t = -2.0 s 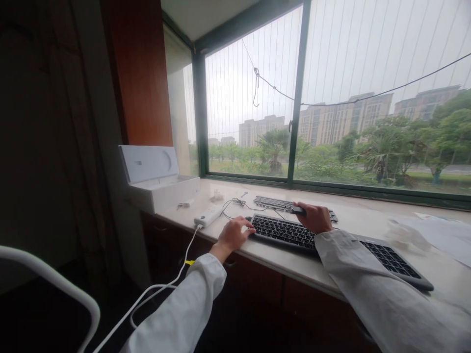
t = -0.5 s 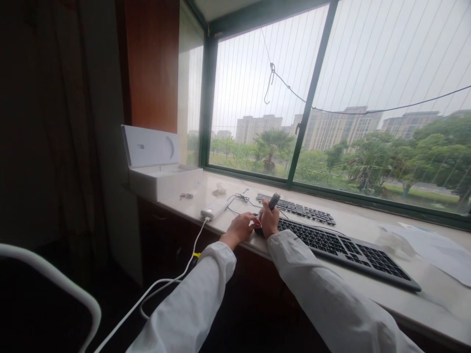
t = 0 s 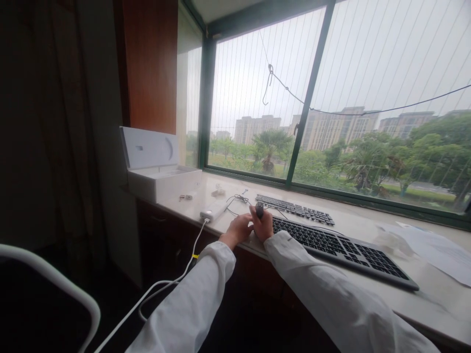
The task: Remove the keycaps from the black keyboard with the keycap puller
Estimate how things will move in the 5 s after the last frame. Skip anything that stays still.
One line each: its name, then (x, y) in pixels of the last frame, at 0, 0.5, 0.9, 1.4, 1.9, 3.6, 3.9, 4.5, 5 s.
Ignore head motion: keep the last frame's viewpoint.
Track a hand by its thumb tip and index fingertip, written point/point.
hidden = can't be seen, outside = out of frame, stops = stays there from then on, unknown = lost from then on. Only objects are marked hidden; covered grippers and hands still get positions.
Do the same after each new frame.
right hand: (251, 208)/(256, 220) (246, 212)/(254, 224) (245, 216)/(253, 227) (247, 214)/(255, 225) (246, 214)/(254, 225) (253, 204)/(257, 216) (248, 211)/(252, 221) (254, 213)/(253, 210) (256, 216)/(252, 211)

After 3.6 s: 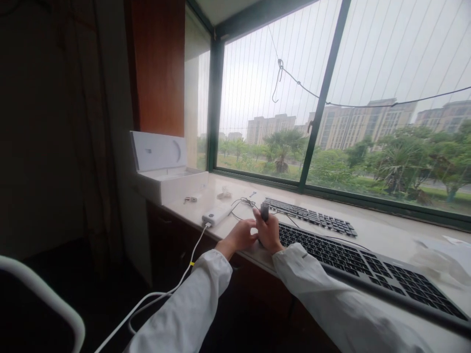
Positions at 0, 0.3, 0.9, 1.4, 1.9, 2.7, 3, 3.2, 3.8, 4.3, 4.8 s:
dark gray pen-shaped keycap puller tool: (264, 215) (260, 220) (263, 219) (262, 220) (268, 219) (322, 221) (320, 223) (321, 224) (325, 224) stops
right hand: (257, 210)/(261, 223) (250, 217)/(255, 229) (259, 220)/(258, 216) (260, 222)/(257, 217) (265, 222)/(271, 226) (327, 222)/(329, 226) (328, 225)/(330, 230) (328, 224)/(331, 230) (330, 225)/(334, 231) stops

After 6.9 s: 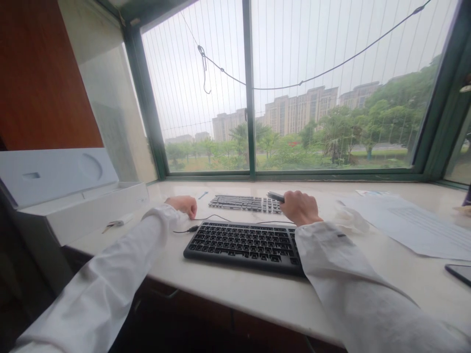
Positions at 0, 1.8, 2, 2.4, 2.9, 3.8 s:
dark gray pen-shaped keycap puller tool: (279, 198) (313, 209) (311, 212) (313, 212) (305, 209) (305, 209)
white cleaning wipe: (352, 218) hidden hidden hidden hidden (353, 208)
right hand: (285, 202)/(288, 205) (314, 218)/(320, 218) (317, 219)/(317, 218) (319, 215)/(321, 213) (322, 205)/(321, 203) (337, 199)/(339, 198)

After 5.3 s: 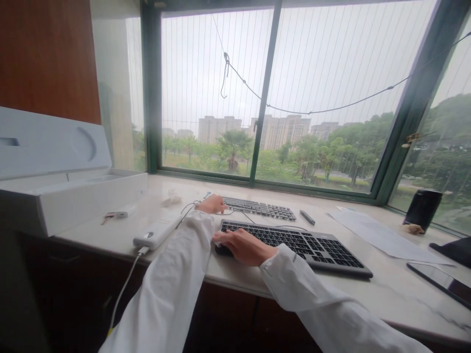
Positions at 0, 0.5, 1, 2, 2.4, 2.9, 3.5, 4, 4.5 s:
white cleaning wipe: (220, 237) (226, 235) (231, 234) (238, 239) (287, 246) (306, 247) (235, 233) (245, 231) (292, 239)

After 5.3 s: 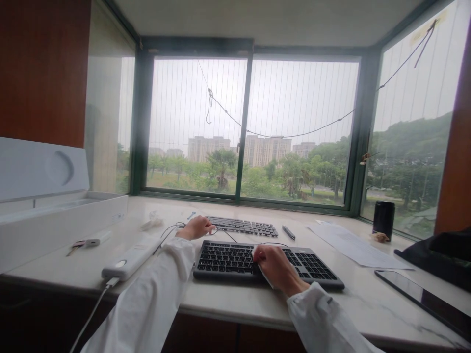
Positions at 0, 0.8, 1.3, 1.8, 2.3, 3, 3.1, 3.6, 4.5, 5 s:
white cleaning wipe: (258, 255) (227, 256) (275, 251) (255, 256) (230, 242) (291, 253) (290, 256) (319, 266) (326, 262) (306, 256)
right hand: (262, 258)/(254, 262) (224, 249)/(217, 252) (283, 254)/(278, 259) (253, 248)/(248, 252) (231, 245)/(225, 248) (297, 256)/(292, 258) (296, 261)/(292, 264) (326, 276)/(321, 277) (322, 263)/(322, 262) (302, 259)/(300, 256)

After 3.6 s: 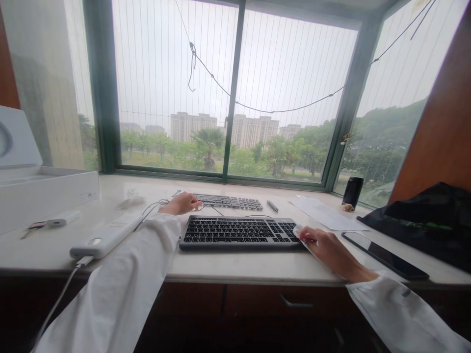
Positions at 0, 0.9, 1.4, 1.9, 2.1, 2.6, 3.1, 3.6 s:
white cleaning wipe: (299, 231) (305, 228) (288, 224) (291, 227) (287, 226) (286, 221) (298, 222) (306, 235)
right hand: (304, 239)/(300, 240) (302, 229)/(301, 229) (284, 227)/(283, 225) (286, 225)/(287, 224) (282, 224)/(283, 223) (283, 222)/(283, 223) (296, 223)/(296, 224) (306, 235)/(308, 237)

